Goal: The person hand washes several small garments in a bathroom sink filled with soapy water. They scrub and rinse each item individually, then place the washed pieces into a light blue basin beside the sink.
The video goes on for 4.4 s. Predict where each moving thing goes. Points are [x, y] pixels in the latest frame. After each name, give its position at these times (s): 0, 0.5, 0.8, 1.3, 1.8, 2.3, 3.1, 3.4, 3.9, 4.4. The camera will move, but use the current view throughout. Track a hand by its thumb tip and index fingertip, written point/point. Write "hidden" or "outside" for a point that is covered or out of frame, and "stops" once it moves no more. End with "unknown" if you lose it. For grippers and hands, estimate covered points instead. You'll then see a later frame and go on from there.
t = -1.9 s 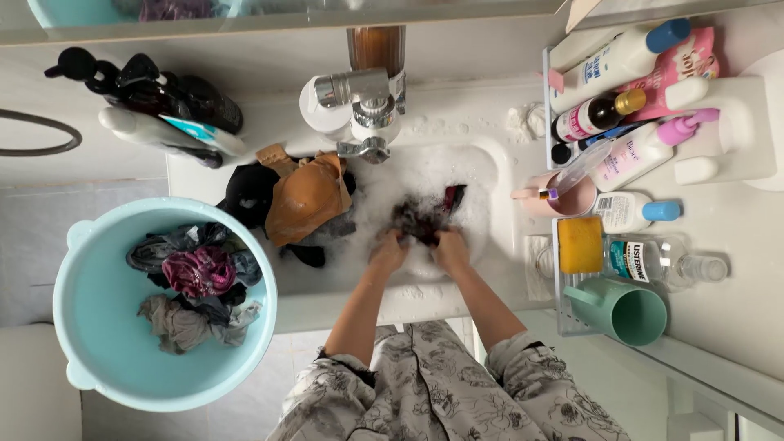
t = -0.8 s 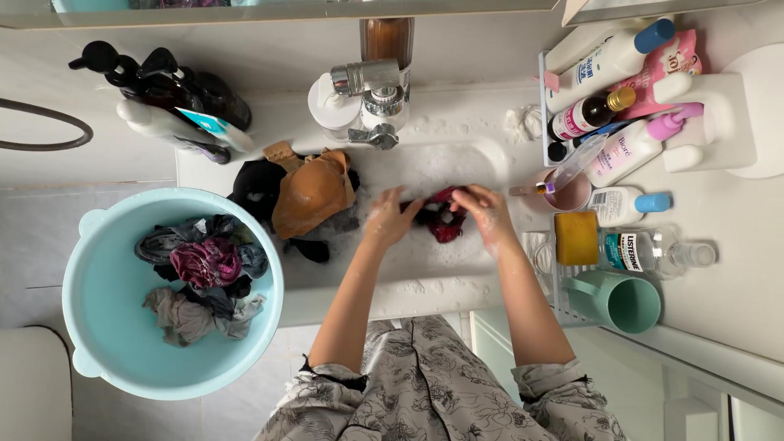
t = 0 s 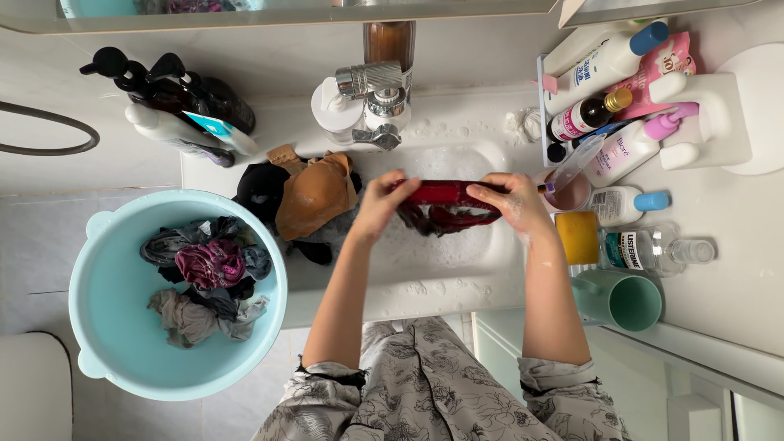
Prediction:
red and black underwear: [446, 202] [424, 212] [424, 209] [445, 214] [436, 218] [447, 195] [436, 204] [431, 193] [455, 194] [453, 200]
left hand: [415, 184]/[408, 197] [395, 224]/[395, 233] [425, 189]/[437, 196] [426, 185]/[423, 193] [435, 175]/[445, 179] [429, 178]/[427, 192] [435, 181]/[437, 198] [414, 167]/[424, 178] [451, 176]/[458, 185] [419, 173]/[412, 169]
right hand: [469, 193]/[470, 199] [437, 219]/[441, 219] [406, 190]/[412, 196] [449, 189]/[453, 201] [426, 181]/[430, 188] [473, 171]/[467, 177] [454, 174]/[458, 189] [448, 168]/[450, 178] [460, 151]/[465, 162] [525, 154]/[514, 165]

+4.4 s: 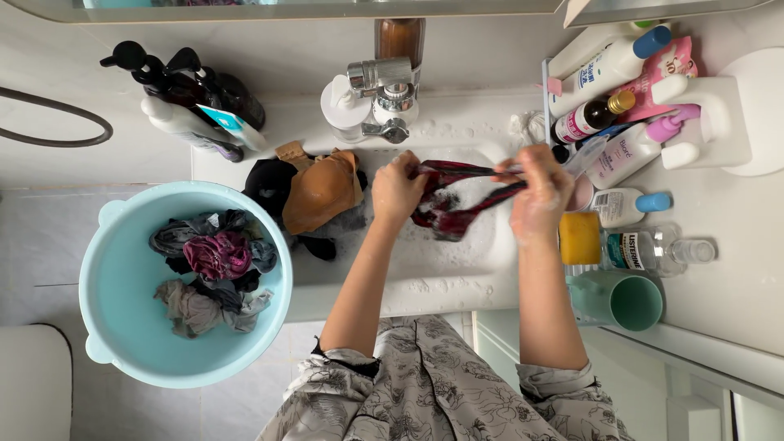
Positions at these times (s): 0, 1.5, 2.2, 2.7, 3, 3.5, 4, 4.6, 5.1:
red and black underwear: [456, 196] [428, 223] [432, 205] [438, 226] [423, 213] [423, 219] [441, 202] [438, 210] [435, 195]
left hand: [423, 169]/[417, 166] [429, 184]/[434, 185] [423, 175]/[427, 187] [424, 184]/[438, 190] [430, 180]/[436, 189] [407, 233]/[394, 223] [430, 179]/[429, 188] [431, 177]/[442, 191] [417, 170]/[417, 174]
right hand: [528, 152]/[517, 163] [434, 183]/[434, 201] [447, 181]/[455, 205] [430, 169]/[441, 186] [412, 193]/[415, 196] [434, 239]/[435, 230] [468, 178]/[468, 192] [435, 158]/[437, 178] [455, 162]/[458, 172]

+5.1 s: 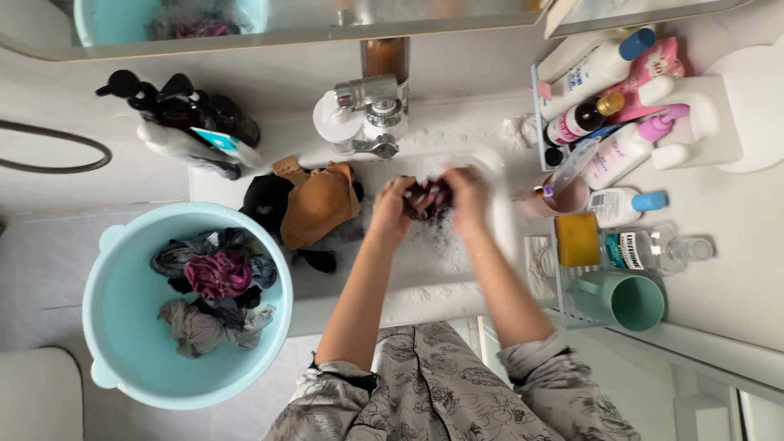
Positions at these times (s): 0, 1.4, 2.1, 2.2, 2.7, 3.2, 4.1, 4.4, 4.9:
red and black underwear: [429, 200] [419, 205] [406, 207] [417, 218] [422, 201] [435, 226] [433, 204] [434, 199] [427, 217]
left hand: [410, 175]/[410, 180] [414, 192]/[426, 192] [394, 192]/[385, 197] [410, 196]/[401, 201] [422, 162]/[426, 175] [421, 173]/[430, 188] [424, 174]/[435, 190] [407, 176]/[415, 188] [419, 179]/[436, 178]
right hand: [447, 166]/[450, 176] [410, 194]/[412, 210] [433, 208]/[423, 215] [427, 188]/[417, 191] [413, 179]/[419, 189] [426, 184]/[443, 199] [428, 174]/[437, 186] [472, 157]/[467, 163] [419, 163]/[420, 163]

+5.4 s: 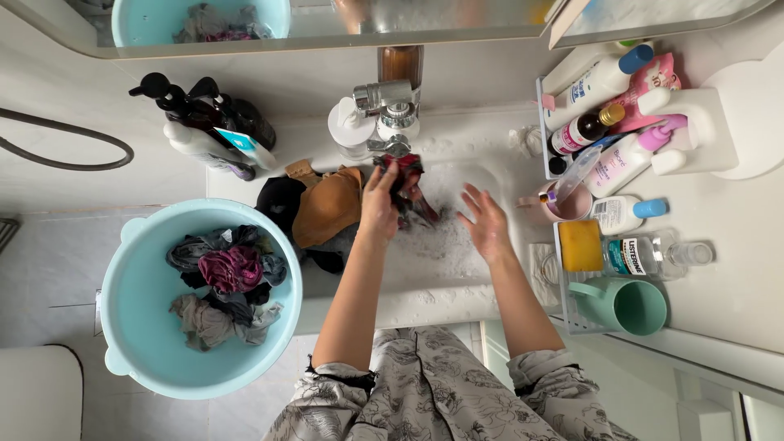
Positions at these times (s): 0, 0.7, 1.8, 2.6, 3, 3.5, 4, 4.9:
red and black underwear: [405, 184] [443, 220] [453, 203] [457, 231] [428, 217] [435, 222] [440, 212] [445, 210]
left hand: [393, 166]/[398, 165] [419, 182]/[430, 183] [450, 192]/[448, 200] [435, 199]/[440, 183] [412, 208]/[425, 211] [427, 201]/[424, 217] [427, 188]/[437, 196] [419, 178]/[425, 189]
right hand: [477, 195]/[470, 186] [402, 203]/[408, 208] [473, 169]/[477, 157] [421, 212]/[425, 203] [448, 195]/[455, 197] [443, 235]/[442, 204] [410, 207]/[410, 209] [462, 170]/[461, 176]

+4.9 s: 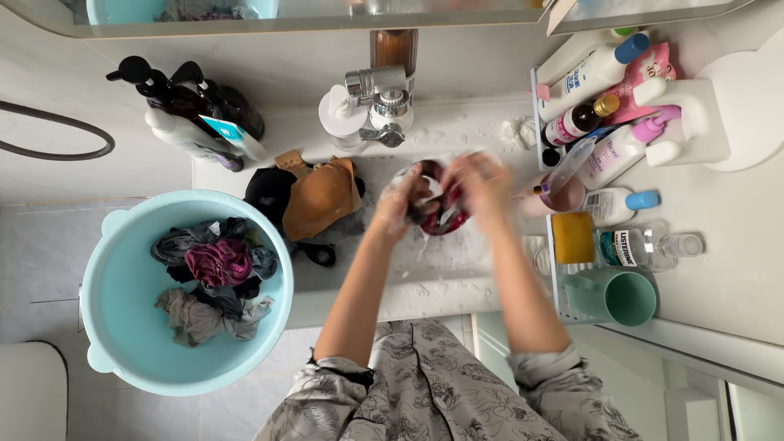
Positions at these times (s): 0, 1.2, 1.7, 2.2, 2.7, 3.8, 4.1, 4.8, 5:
red and black underwear: [439, 202] [437, 205] [427, 227] [444, 193] [429, 185] [284, 262] [262, 306] stops
left hand: [413, 171]/[419, 181] [432, 172]/[439, 176] [410, 229]/[400, 208] [428, 207]/[417, 192] [430, 154]/[424, 154] [362, 208]/[380, 200] [363, 218]/[376, 211] [398, 215]/[404, 220] [407, 198]/[417, 200]
right hand: [456, 161]/[455, 168] [434, 157]/[432, 168] [446, 242]/[451, 241] [485, 170]/[486, 177] [444, 169]/[431, 170] [263, 263]/[280, 248] [259, 289]/[255, 287] [417, 213]/[423, 204] [417, 224]/[419, 216]

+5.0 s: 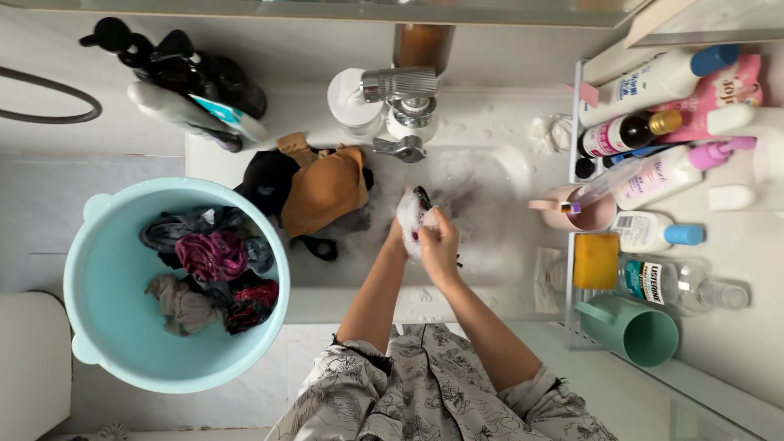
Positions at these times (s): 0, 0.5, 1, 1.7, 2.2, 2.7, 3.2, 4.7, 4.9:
maroon garment with dark trim: [419, 218] [443, 200] [435, 197] [445, 219] [448, 220] [449, 222] [436, 217] [439, 196] [435, 205]
left hand: [413, 194]/[423, 198] [423, 188]/[425, 190] [406, 193]/[418, 201] [423, 218]/[423, 219] [425, 196]/[431, 198] [431, 192]/[433, 178] [412, 216]/[399, 217] [417, 170]/[431, 165] [409, 167]/[415, 169]
right hand: [422, 227]/[425, 219] [462, 203]/[477, 190] [440, 214]/[451, 206] [457, 222]/[459, 215] [469, 217]/[474, 206] [452, 212]/[451, 209] [435, 214]/[437, 214] [443, 213]/[439, 215] [468, 216]/[463, 216]

